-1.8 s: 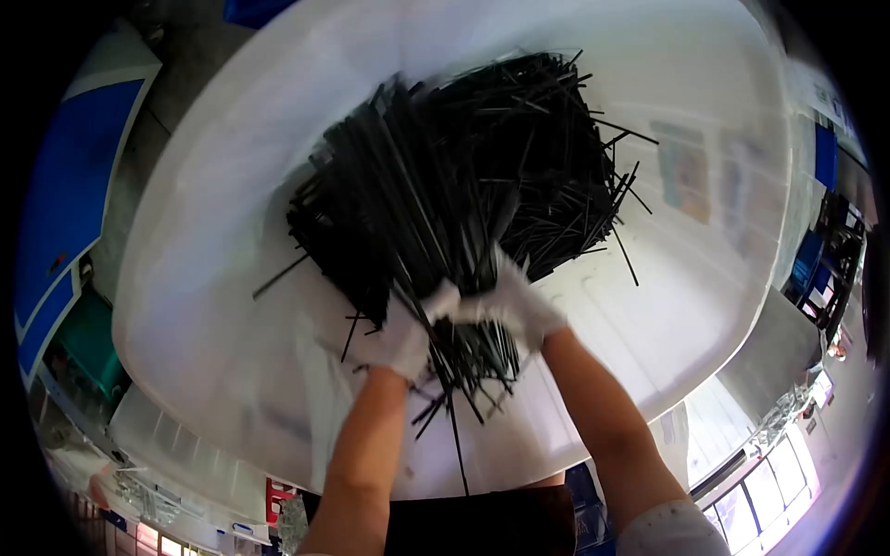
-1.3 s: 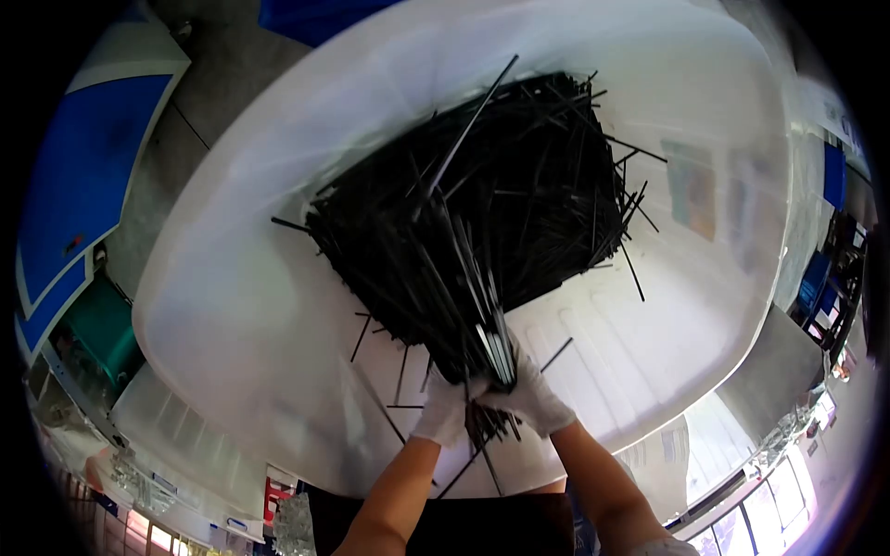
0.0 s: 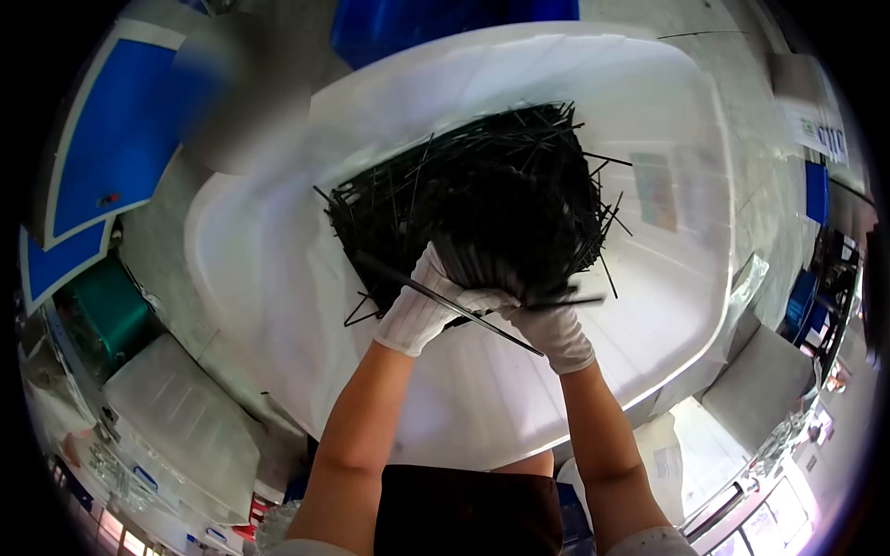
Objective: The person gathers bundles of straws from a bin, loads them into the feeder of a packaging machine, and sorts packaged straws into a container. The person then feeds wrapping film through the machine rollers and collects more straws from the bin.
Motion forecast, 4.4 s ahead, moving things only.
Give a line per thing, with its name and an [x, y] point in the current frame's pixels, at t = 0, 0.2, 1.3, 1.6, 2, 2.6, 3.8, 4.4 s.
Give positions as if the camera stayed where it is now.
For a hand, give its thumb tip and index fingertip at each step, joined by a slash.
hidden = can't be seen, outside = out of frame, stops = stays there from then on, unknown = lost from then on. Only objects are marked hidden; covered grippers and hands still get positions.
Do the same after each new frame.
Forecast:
large bundle of black straws: [503, 250] [525, 244] outside hidden hidden hidden hidden hidden
left hand: [505, 293]/[502, 245] [537, 318]/[518, 236] outside unknown
right hand: [496, 296]/[510, 231] [504, 325]/[530, 238] outside unknown

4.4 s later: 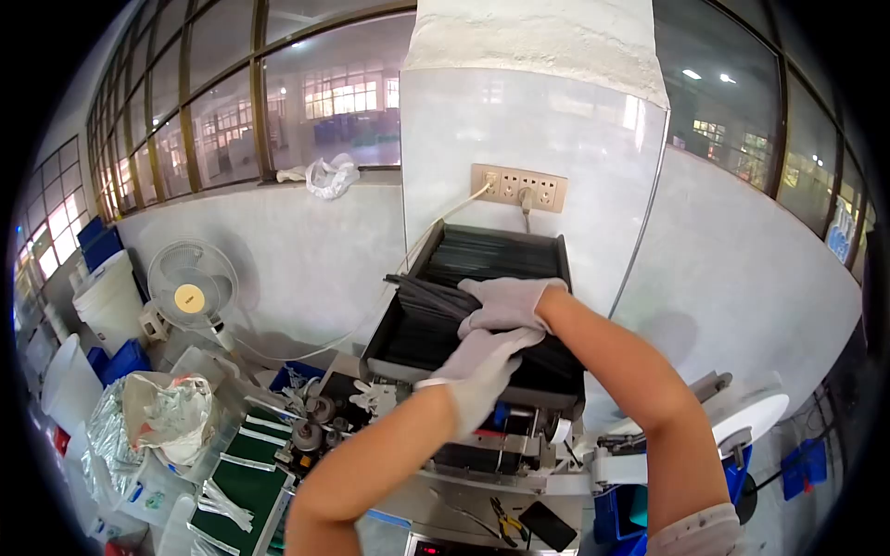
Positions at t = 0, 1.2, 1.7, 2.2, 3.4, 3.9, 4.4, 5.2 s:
large bundle of black straws: [480, 322] [481, 318] [473, 278] [483, 282] [482, 313] stops
left hand: [517, 361]/[526, 338] [459, 249]/[459, 247] [418, 253]/[418, 221] [471, 324]/[458, 309] [432, 347]/[443, 320] [460, 323]/[463, 296] [389, 339]/[394, 309] [364, 418]/[363, 404]
right hand: [473, 332]/[475, 301] [470, 362]/[455, 285] [478, 299]/[473, 245] [466, 280]/[479, 233] [494, 382]/[506, 308] [471, 351]/[481, 289] [489, 404]/[495, 346] [509, 354]/[525, 301]

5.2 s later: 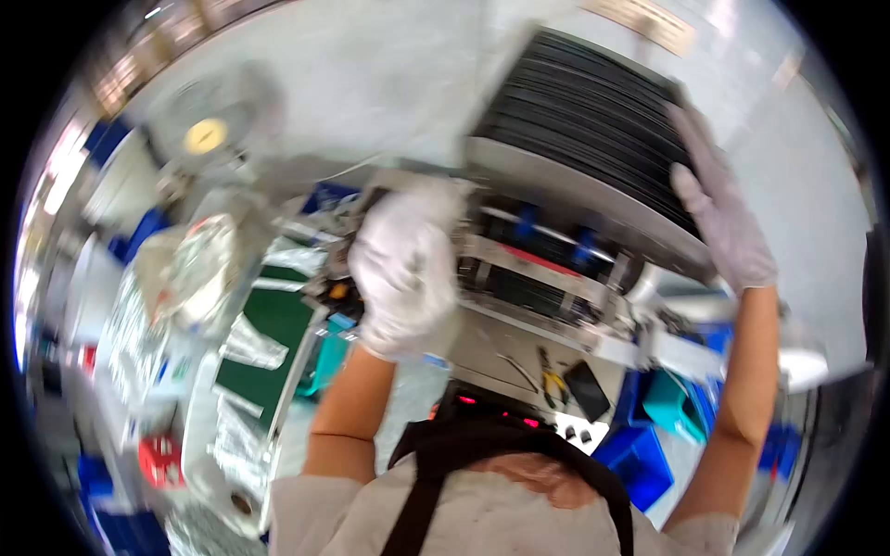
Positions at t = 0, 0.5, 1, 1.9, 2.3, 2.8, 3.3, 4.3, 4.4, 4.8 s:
white roll of wrapping film: [801, 368] [801, 368] [801, 368] [801, 368] [801, 368] [779, 379] [767, 349] [774, 371] stops
left hand: [449, 227]/[448, 206] [423, 414]/[420, 422] [410, 437]/[405, 436] [434, 492]/[426, 484] [469, 509]/[461, 504] [401, 445]/[395, 442] [438, 476]/[433, 480] [423, 490]/[425, 491] [425, 496]/[426, 498] [416, 527]/[425, 525]
right hand: [671, 172]/[682, 119] [674, 184]/[659, 139] [719, 384]/[744, 307] outside/[476, 551] [488, 551]/[492, 546] [750, 413]/[773, 399] [799, 336]/[811, 321] [764, 339]/[773, 334] [692, 383]/[698, 371] [538, 450]/[542, 442]

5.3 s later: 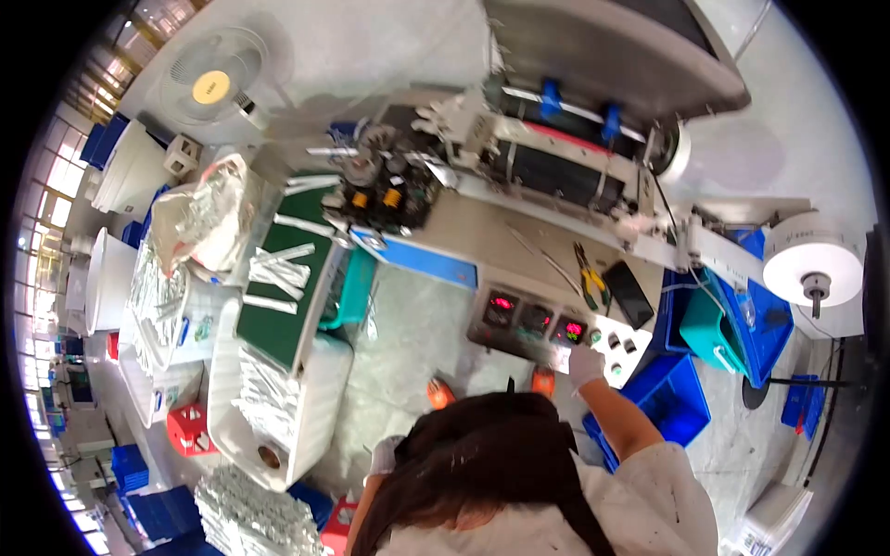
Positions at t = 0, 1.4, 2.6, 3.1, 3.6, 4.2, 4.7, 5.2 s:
a few black straws: hidden hidden hidden [505, 249] [423, 178] [392, 166] [356, 138] [330, 119]
white straw wrapper strip: hidden [337, 179] [347, 180] [353, 189] [351, 184] [327, 184] [314, 199] [303, 197]
left hand: [398, 443]/[404, 441] [350, 127]/[350, 126] [337, 136]/[342, 130] [326, 163]/[322, 158] [326, 158]/[320, 156] [297, 163]/[291, 161] [278, 173]/[269, 178] [274, 180]/[284, 190]
right hand: [569, 358]/[571, 353] [457, 182]/[470, 185] [451, 199]/[449, 205] [519, 261]/[519, 266] [443, 158]/[443, 168] [397, 151]/[397, 160] [337, 155]/[343, 160] [314, 139]/[322, 124]

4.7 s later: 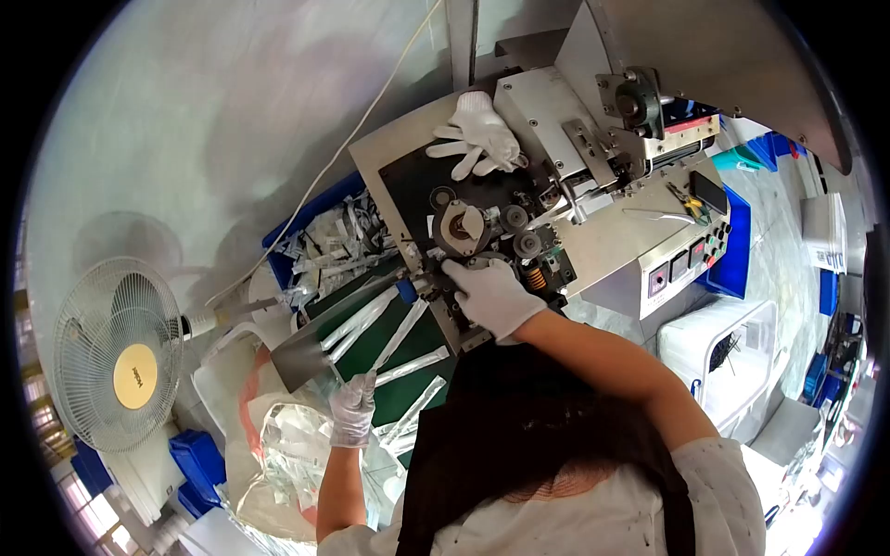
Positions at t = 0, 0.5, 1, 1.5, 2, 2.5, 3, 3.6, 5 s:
a few black straws: [509, 263] [405, 263] [486, 213] [545, 230] [500, 131] [499, 166] [603, 280] [657, 274] hidden
white straw wrapper strip: [396, 341] [411, 357] [536, 322] [552, 344] [425, 342] hidden hidden hidden hidden
left hand: [372, 375]/[367, 390] [413, 395]/[417, 385] [514, 314]/[548, 316] [532, 313]/[557, 322] [390, 403]/[385, 381] [330, 402]/[315, 386] [604, 362]/[605, 379] [657, 336]/[655, 345] [588, 267]/[578, 260]
right hand: [457, 293]/[461, 290] [420, 309]/[403, 279] [482, 272]/[495, 275] [528, 263]/[526, 264] [484, 63]/[462, 59] [472, 120]/[448, 114] [597, 307]/[578, 302] [671, 291]/[649, 282] unknown

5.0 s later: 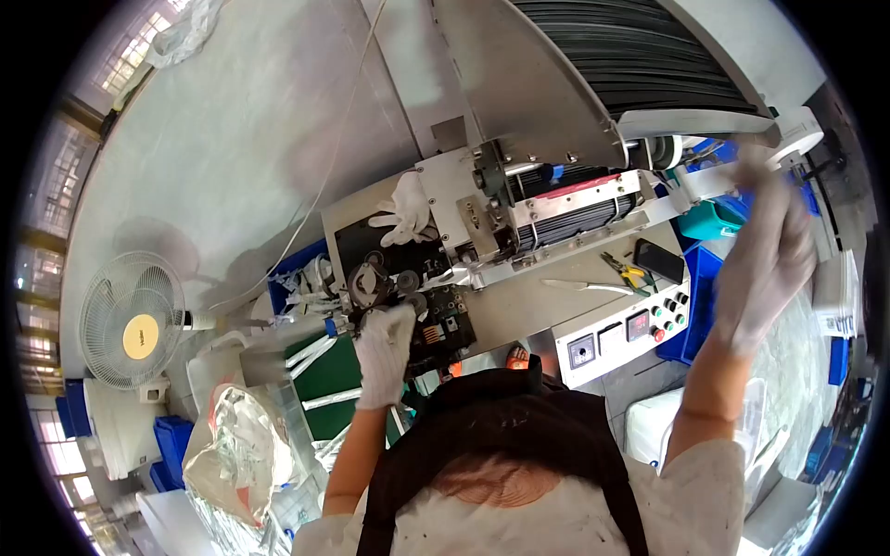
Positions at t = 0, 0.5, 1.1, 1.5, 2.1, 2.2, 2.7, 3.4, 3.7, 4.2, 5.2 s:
white roll of wrapping film: [795, 136] [795, 136] hidden hidden [768, 142] [765, 146] [761, 156] [775, 149] stops
left hand: [414, 318]/[412, 312] [449, 269]/[438, 275] [442, 273]/[435, 272] [384, 272]/[387, 270] [560, 370]/[554, 369] [577, 366]/[569, 368] [602, 355]/[592, 355] [592, 367]/[581, 366] [593, 360]/[584, 358] [588, 359]/[579, 355] [582, 369]/[569, 372]
right hand: [724, 183]/[704, 170] [468, 273]/[445, 292] [459, 270]/[450, 286] [519, 294]/[520, 302] [777, 113]/[786, 95] [770, 108]/[776, 91] [763, 119]/[774, 110] [662, 299]/[661, 293] [651, 313]/[650, 309] [648, 316]/[645, 310] [650, 334]/[655, 332]

